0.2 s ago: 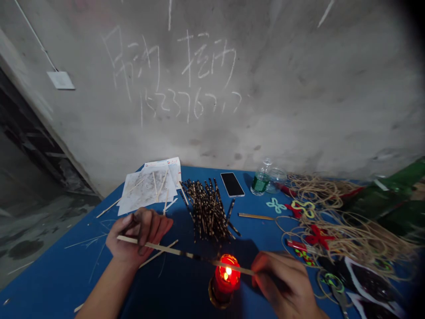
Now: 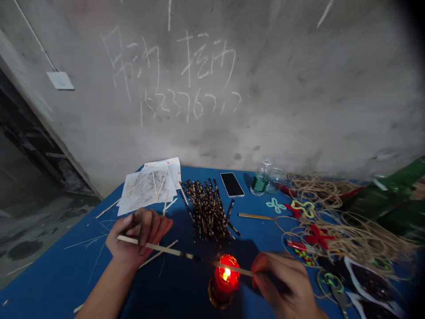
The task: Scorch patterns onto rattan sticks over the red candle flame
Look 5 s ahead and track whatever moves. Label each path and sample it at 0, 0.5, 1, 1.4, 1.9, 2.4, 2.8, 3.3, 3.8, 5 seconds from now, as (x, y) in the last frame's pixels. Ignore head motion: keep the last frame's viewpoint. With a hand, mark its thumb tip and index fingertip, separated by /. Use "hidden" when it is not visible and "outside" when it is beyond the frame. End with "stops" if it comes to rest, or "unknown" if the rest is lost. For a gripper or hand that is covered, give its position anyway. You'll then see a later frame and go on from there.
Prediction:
left hand: (133, 215)/(139, 247) (143, 217)/(149, 246) (152, 211)/(151, 237) (151, 206)/(149, 232) (138, 213)/(139, 239) (127, 228)/(133, 254) (129, 225)/(135, 257) (141, 223)/(145, 254) (147, 227)/(150, 255) (124, 213)/(149, 245)
right hand: (256, 268)/(259, 288) (265, 269)/(270, 293) (270, 267)/(272, 293) (262, 266)/(263, 282) (257, 266)/(253, 267) (257, 268)/(252, 266) (256, 270)/(254, 269) (264, 268)/(265, 275) (270, 269)/(271, 279) (262, 268)/(265, 285)

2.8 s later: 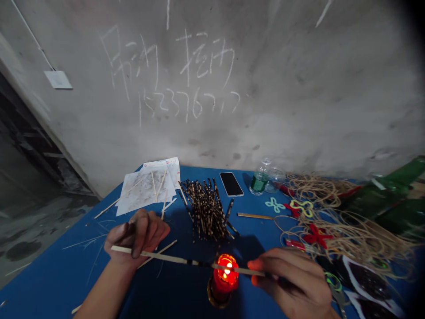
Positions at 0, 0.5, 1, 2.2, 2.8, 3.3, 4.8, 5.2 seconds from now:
thin rattan stick with scorch marks: (196, 263) (202, 262) (205, 265) (199, 263) (198, 260) (202, 259) (200, 252) (196, 251)
left hand: (127, 226)/(134, 258) (140, 224)/(144, 255) (146, 227)/(149, 255) (122, 213)/(148, 245) (121, 228)/(144, 251) (140, 215)/(140, 246) (139, 213)/(152, 241) (134, 210)/(153, 241)
right hand: (256, 270)/(253, 269) (263, 268)/(264, 275) (269, 269)/(271, 279) (262, 268)/(264, 284) (262, 267)/(264, 282) (255, 271)/(261, 284) (266, 267)/(261, 276) (262, 263)/(252, 264)

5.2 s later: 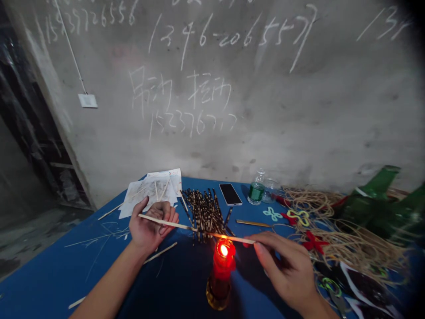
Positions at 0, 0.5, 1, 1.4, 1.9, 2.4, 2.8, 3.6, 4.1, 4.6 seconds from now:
thin rattan stick with scorch marks: (199, 231) (198, 228) (200, 230) (200, 227) (199, 225) (198, 224) (196, 222) (193, 221) stops
left hand: (150, 195)/(163, 223) (147, 190)/(156, 216) (160, 186)/(166, 207) (168, 189)/(173, 204) (167, 190)/(174, 195) (168, 190)/(174, 195) (170, 192)/(177, 202) (167, 189)/(174, 201) stops
right hand: (256, 244)/(248, 245) (257, 241)/(248, 242) (260, 259)/(250, 265) (253, 258)/(246, 264) (250, 259)/(244, 262) (250, 258)/(243, 260) (249, 258)/(243, 259) (259, 259)/(249, 257) (264, 262)/(251, 259) (274, 265)/(257, 263)

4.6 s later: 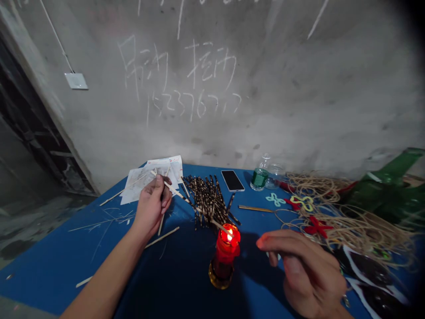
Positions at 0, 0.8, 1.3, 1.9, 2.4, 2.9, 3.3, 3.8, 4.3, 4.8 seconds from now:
thin rattan stick with scorch marks: (191, 205) (191, 205) (191, 206) (194, 206) (196, 208) (202, 212) (207, 214) (213, 220) (218, 227) (218, 222)
left hand: (161, 173)/(170, 186) (163, 173)/(169, 190) (167, 175)/(169, 194) (169, 176)/(171, 195) (172, 177)/(172, 197) (176, 179)/(171, 203) (180, 182)/(177, 202) (185, 186)/(181, 206) (188, 190)/(190, 202) (187, 188)/(189, 201)
right hand: (283, 253)/(264, 250) (282, 249)/(264, 245) (283, 247)/(266, 243) (286, 247)/(286, 269) (289, 247)/(286, 269) (291, 246)/(287, 270) (293, 246)/(290, 271) (307, 249)/(298, 271) (309, 246)/(300, 262) (310, 247)/(297, 261)

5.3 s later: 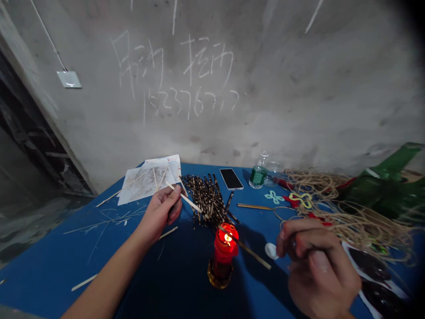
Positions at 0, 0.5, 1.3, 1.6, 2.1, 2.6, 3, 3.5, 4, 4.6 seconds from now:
thin rattan stick with scorch marks: (211, 219) (206, 216) (200, 211) (202, 212) (206, 214) (208, 216) (209, 219) (214, 223) (220, 229) (223, 230)
left hand: (181, 185)/(184, 200) (180, 184)/(179, 200) (176, 181)/(174, 199) (177, 181)/(174, 200) (178, 182)/(177, 200) (178, 183)/(178, 205) (180, 184)/(176, 206) (182, 186)/(177, 209) (184, 188)/(180, 211) (184, 190)/(184, 213)
right hand: (309, 244)/(296, 259) (308, 244)/(296, 259) (309, 245)/(295, 259) (309, 246)/(295, 259) (309, 246)/(294, 260) (311, 247)/(295, 260) (303, 245)/(295, 260) (294, 256)/(286, 266) (306, 239)/(293, 253) (309, 235)/(293, 249)

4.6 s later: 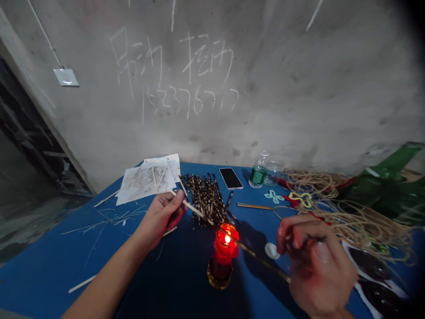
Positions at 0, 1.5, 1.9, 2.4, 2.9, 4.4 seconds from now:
thin rattan stick with scorch marks: (223, 231) (228, 234) (230, 235) (230, 234) (233, 242) (236, 243)
left hand: (183, 190)/(183, 214) (185, 192)/(186, 221) (185, 194)/(187, 222) (185, 196)/(188, 224) (187, 200)/(191, 228) (172, 191)/(189, 228)
right hand: (312, 237)/(295, 251) (316, 244)/(296, 258) (318, 246)/(297, 258) (323, 249)/(298, 260) (342, 275)/(300, 278) (341, 273)/(304, 284)

